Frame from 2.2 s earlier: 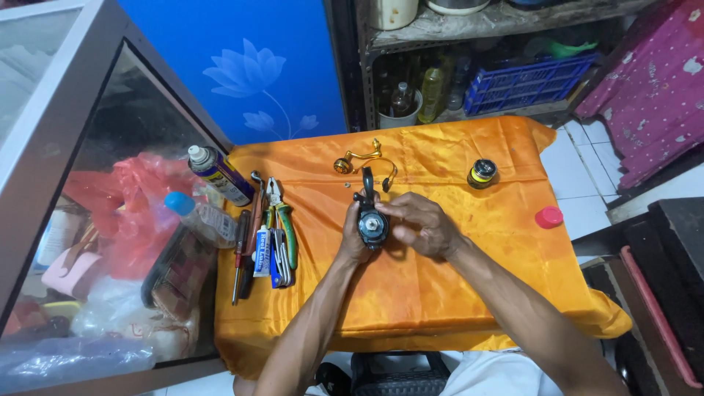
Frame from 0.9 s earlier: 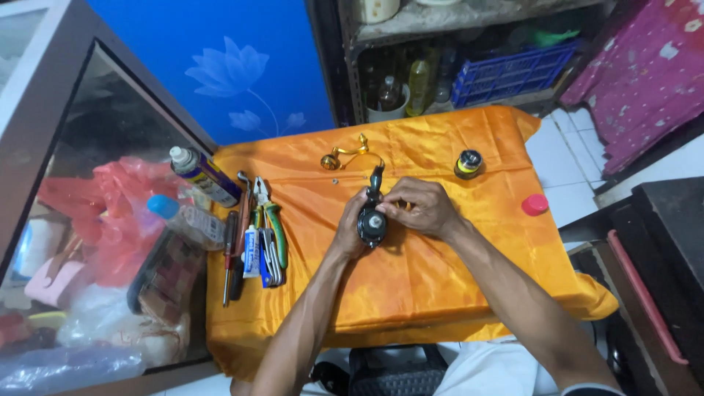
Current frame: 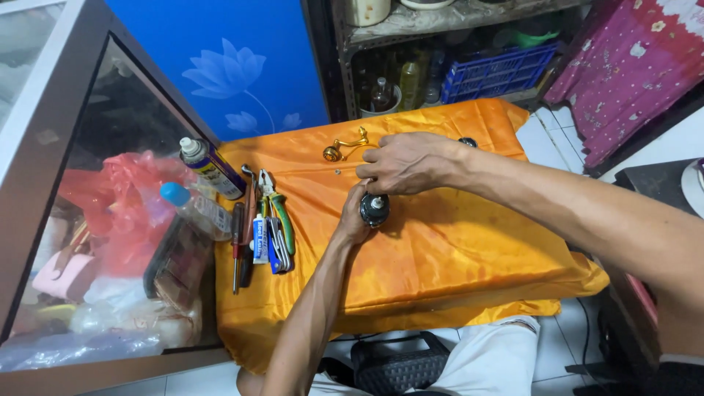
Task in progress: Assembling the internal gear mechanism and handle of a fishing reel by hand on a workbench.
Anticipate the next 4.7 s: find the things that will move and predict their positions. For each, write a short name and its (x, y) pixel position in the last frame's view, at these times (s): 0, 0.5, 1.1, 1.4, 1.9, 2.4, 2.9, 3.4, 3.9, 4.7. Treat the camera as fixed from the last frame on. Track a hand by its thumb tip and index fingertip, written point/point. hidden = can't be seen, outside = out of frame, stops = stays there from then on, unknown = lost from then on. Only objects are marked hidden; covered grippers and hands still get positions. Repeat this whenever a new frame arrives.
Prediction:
black fishing reel body: (374, 207) (317, 191) (319, 188) (320, 187) (335, 192) (349, 199) (355, 197) stops
left hand: (377, 188)/(386, 195) (300, 181)/(319, 173) (303, 182)/(319, 174) (303, 182)/(320, 175) (318, 180)/(334, 178) (325, 187)/(345, 181) (334, 181)/(350, 182) (340, 177)/(356, 181) stops
right hand: (378, 183)/(377, 185) (404, 138)/(400, 126) (399, 166)/(392, 148) (403, 158)/(397, 142) (406, 158)/(403, 143) (401, 158)/(404, 149) (396, 161)/(396, 147) (377, 198)/(368, 179) (383, 201)/(371, 189) (382, 204)/(372, 193)

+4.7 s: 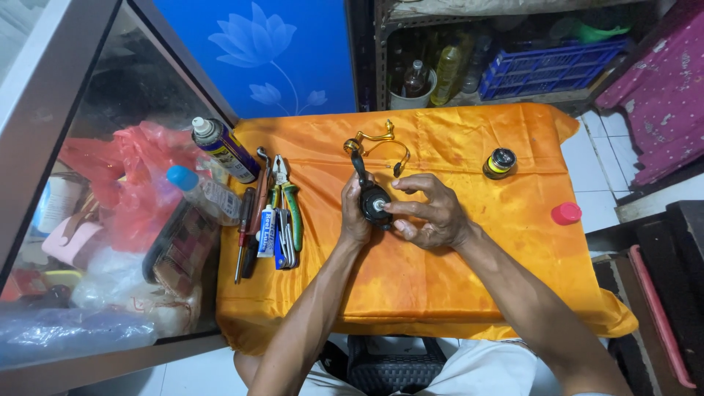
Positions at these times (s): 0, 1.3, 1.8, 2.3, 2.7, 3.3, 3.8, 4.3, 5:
black fishing reel body: (375, 202) (322, 193) (328, 191) (335, 192) (342, 195) (332, 195) stops
left hand: (358, 181)/(374, 185) (296, 184)/(327, 176) (301, 181)/(336, 175) (308, 180)/(341, 174) (316, 181)/(347, 178) (300, 187)/(334, 178) stops
right hand: (398, 222)/(389, 208) (415, 181)/(414, 156) (415, 179)/(413, 157) (413, 178)/(411, 157) (413, 178)/(412, 157) (412, 179)/(412, 159) (406, 180)/(403, 161) (365, 173)/(359, 168) (354, 173)/(353, 167)

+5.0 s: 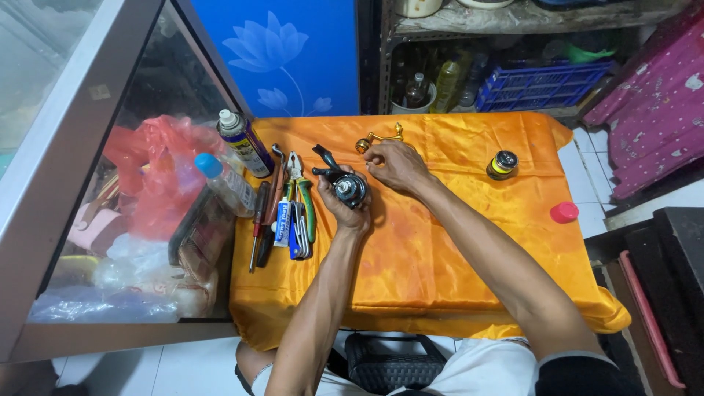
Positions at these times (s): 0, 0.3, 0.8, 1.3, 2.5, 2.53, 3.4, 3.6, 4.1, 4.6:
black fishing reel body: (349, 187) (348, 188) (348, 187) (349, 187) (365, 181) (365, 181) (370, 186) (372, 186) (377, 190) (380, 192)
small silver nut: (367, 164) (371, 159) (380, 150) (386, 142) (387, 151) (387, 151) (387, 151) (388, 150) (392, 151) (394, 153)
left hand: (321, 177)/(351, 172) (320, 177)/(350, 171) (321, 176)/(351, 170) (323, 176)/(351, 170) (344, 162)/(383, 153) (344, 162)/(383, 153) (352, 163)/(385, 153) (355, 163)/(385, 153) (361, 166)/(391, 156) (364, 166)/(395, 158)
right hand: (368, 169)/(366, 163) (371, 161)/(367, 159) (381, 148)/(376, 146) (386, 145)/(385, 135) (393, 151)/(383, 141) (393, 151)/(383, 141) (390, 152)/(383, 141) (392, 152)/(383, 141) (393, 153)/(387, 147) (395, 154)/(389, 149)

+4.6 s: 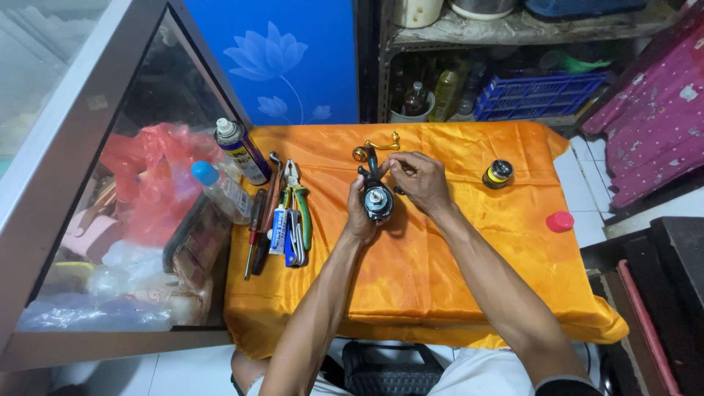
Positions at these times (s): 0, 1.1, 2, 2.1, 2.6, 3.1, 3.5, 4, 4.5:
black fishing reel body: (376, 199) (376, 202) (379, 204) (379, 204) (376, 203) (373, 200) (372, 200) (372, 201) (359, 194)
left hand: (361, 173)/(392, 166) (359, 181)/(383, 162) (366, 180)/(388, 164) (366, 179)/(387, 166) (362, 180)/(387, 168) (358, 176)/(387, 164) (356, 177)/(386, 165) (356, 178)/(385, 167) (338, 175)/(370, 160)

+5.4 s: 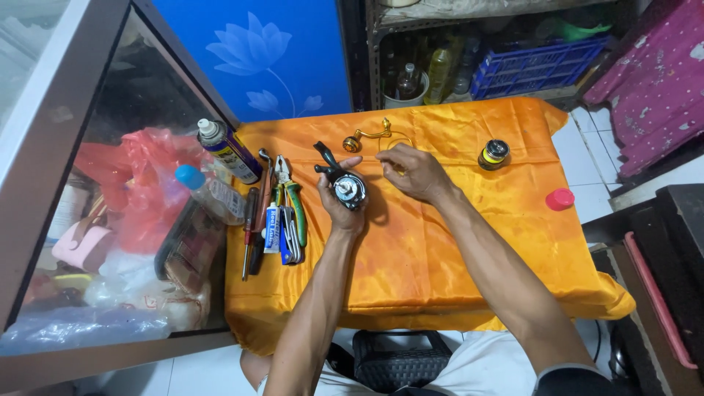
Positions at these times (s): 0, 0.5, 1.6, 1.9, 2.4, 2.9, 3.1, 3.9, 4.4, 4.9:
black fishing reel body: (348, 188) (352, 184) (362, 178) (362, 177) (369, 180) (373, 179) (373, 178) (344, 175) (334, 172) (334, 171)
left hand: (322, 174)/(357, 157) (326, 170)/(353, 174) (349, 165)/(342, 183) (350, 166)/(342, 184) (367, 170)/(353, 185) (363, 169)/(350, 185) (360, 168)/(349, 185) (316, 161)/(333, 170) (314, 161)/(326, 160) (314, 160)/(327, 161)
right hand: (385, 166)/(376, 159) (382, 165)/(376, 157) (378, 180)/(382, 175) (391, 167)/(377, 157) (353, 159)/(345, 150) (373, 127)/(364, 128) (382, 127)/(378, 127) (437, 133)/(439, 97) (415, 146)/(407, 136) (405, 156)/(402, 140)

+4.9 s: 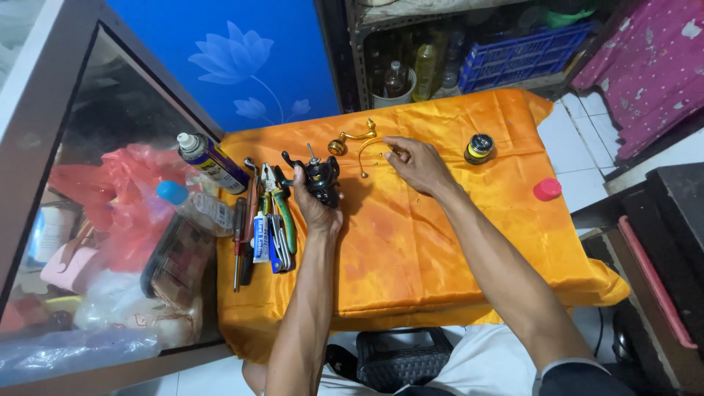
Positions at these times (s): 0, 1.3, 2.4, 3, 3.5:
black fishing reel body: (319, 178) (339, 186) (339, 194) (340, 200) (323, 202)
gold bail wire with black end: (373, 141) (381, 112) (388, 132) (383, 135) (382, 137)
left hand: (297, 168)/(311, 168) (309, 168)/(327, 174) (297, 178)/(329, 180) (298, 171)/(331, 182) (287, 178)/(325, 166)
right hand: (389, 158)/(386, 142) (399, 139)/(400, 126) (407, 152)/(403, 140) (403, 150)/(401, 137) (353, 197)/(340, 166)

